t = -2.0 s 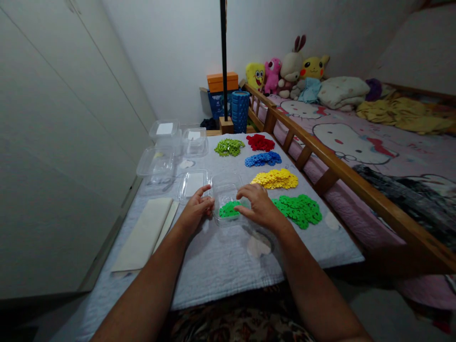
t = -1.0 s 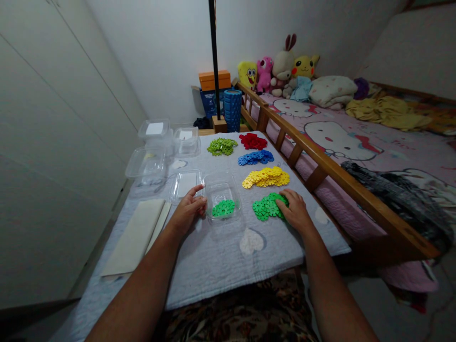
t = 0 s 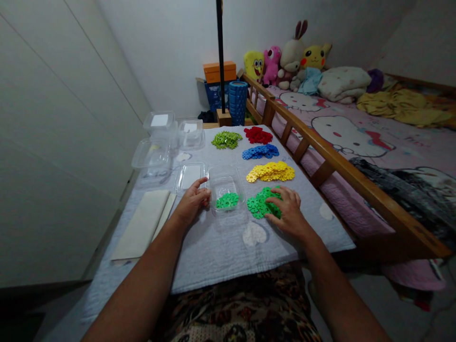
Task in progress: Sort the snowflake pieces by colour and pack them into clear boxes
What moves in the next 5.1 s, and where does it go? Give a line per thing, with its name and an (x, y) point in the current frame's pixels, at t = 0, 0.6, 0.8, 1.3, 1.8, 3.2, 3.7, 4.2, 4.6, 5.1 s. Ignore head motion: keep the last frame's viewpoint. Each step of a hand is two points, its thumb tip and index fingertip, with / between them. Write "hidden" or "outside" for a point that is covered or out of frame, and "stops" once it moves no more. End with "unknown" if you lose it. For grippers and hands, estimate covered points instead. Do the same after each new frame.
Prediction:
green snowflake piece: (265, 209) (252, 203) (233, 197) hidden hidden hidden hidden hidden hidden hidden
green snowflake piece: hidden hidden hidden hidden (279, 190) (228, 189) stops
green snowflake piece: hidden hidden hidden hidden hidden hidden (281, 190) (264, 187) (246, 183) hidden
right hand: (268, 212)/(266, 204) (257, 200)/(256, 203) (236, 193)/(233, 195) (262, 185)/(256, 184) (279, 192)/(277, 187) (259, 174)/(254, 174) (284, 188)/(283, 187) unknown

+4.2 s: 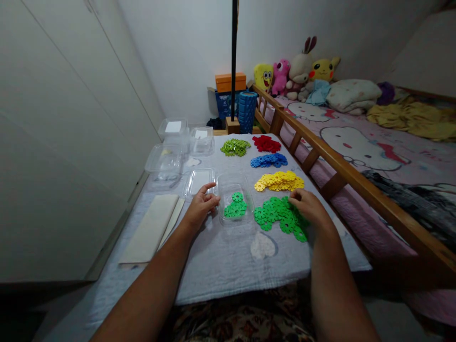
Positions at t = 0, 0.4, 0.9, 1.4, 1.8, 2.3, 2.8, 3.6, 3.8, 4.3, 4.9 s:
green snowflake piece: (272, 196) (255, 192) hidden hidden hidden hidden hidden hidden hidden hidden hidden
green snowflake piece: hidden hidden (266, 201) (264, 200) (258, 193) (231, 199) (231, 199) hidden hidden hidden hidden
green snowflake piece: hidden hidden hidden hidden hidden hidden (265, 209) (255, 194) (238, 189) stops

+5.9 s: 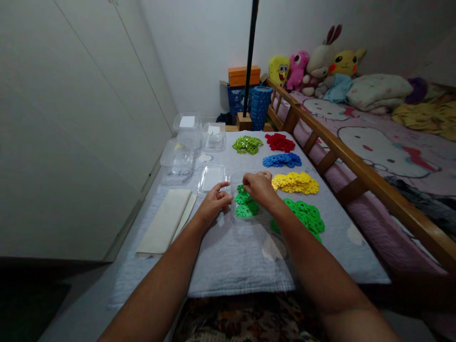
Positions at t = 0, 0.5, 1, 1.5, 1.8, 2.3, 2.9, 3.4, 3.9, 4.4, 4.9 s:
green snowflake piece: hidden hidden (287, 225) (289, 216) (260, 196) hidden hidden hidden hidden hidden hidden
green snowflake piece: hidden hidden hidden hidden hidden hidden (279, 212) (279, 205) (253, 198) hidden hidden
right hand: (246, 185)/(244, 186) (280, 198)/(275, 195) (285, 232)/(283, 222) (292, 217)/(288, 219) (267, 194)/(264, 196) (261, 182)/(256, 179) (282, 214)/(278, 209) (282, 203)/(282, 205) (260, 192)/(255, 191) (278, 224)/(275, 219) (282, 214)/(282, 218)

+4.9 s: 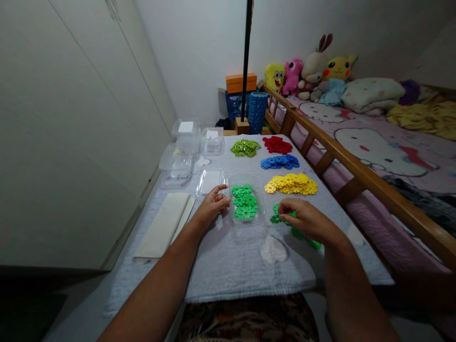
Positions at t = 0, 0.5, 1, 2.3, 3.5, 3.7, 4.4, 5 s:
green snowflake piece: (275, 219) (243, 195) hidden hidden hidden hidden hidden hidden
green snowflake piece: hidden hidden hidden hidden hidden hidden (285, 204) (270, 192)
right hand: (280, 215)/(280, 218) (250, 195)/(245, 194) (288, 207)/(284, 203) (258, 182)/(252, 175) (252, 190)/(250, 193) (249, 187)/(243, 184) (287, 204)/(288, 202) (273, 191)/(273, 194)

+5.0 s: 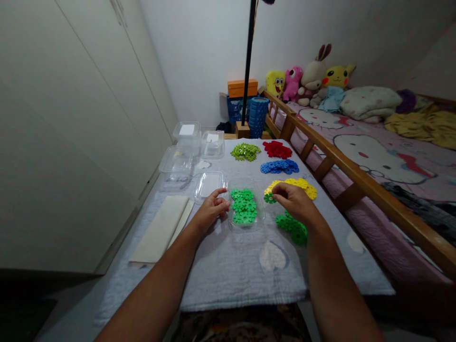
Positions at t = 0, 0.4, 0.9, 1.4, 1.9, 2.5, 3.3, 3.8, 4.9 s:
green snowflake piece: (270, 198) (245, 194) hidden hidden hidden hidden hidden hidden hidden
green snowflake piece: hidden hidden (282, 221) (280, 220) (252, 208) hidden hidden hidden hidden
green snowflake piece: hidden hidden hidden hidden hidden (298, 211) (280, 203) (243, 206) hidden
right hand: (273, 196)/(273, 199) (252, 189)/(248, 190) (285, 210)/(282, 208) (283, 217)/(282, 219) (257, 205)/(252, 206) (300, 207)/(297, 205) (279, 208)/(277, 199) (247, 212)/(238, 202) (292, 216)/(286, 211)

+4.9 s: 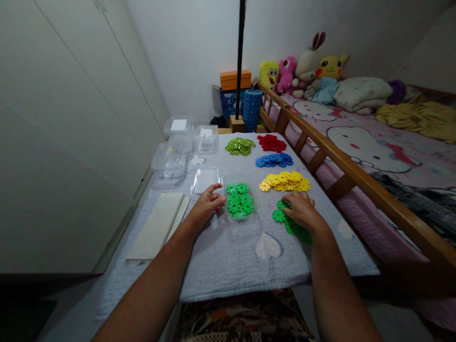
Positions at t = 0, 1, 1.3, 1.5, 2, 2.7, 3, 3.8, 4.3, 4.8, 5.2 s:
green snowflake piece: (282, 204) (277, 199) (246, 198) hidden hidden hidden hidden hidden hidden hidden hidden
green snowflake piece: hidden hidden hidden hidden hidden hidden hidden (280, 216) (278, 214) (261, 202) hidden
right hand: (286, 207)/(281, 203) (280, 195)/(278, 198) (250, 196)/(247, 197) (259, 191)/(252, 188) (279, 219)/(276, 211) (281, 212)/(277, 211) (281, 207)/(279, 209) (285, 199)/(280, 199) (283, 215)/(278, 209) (266, 199)/(263, 200) (264, 198)/(258, 194)

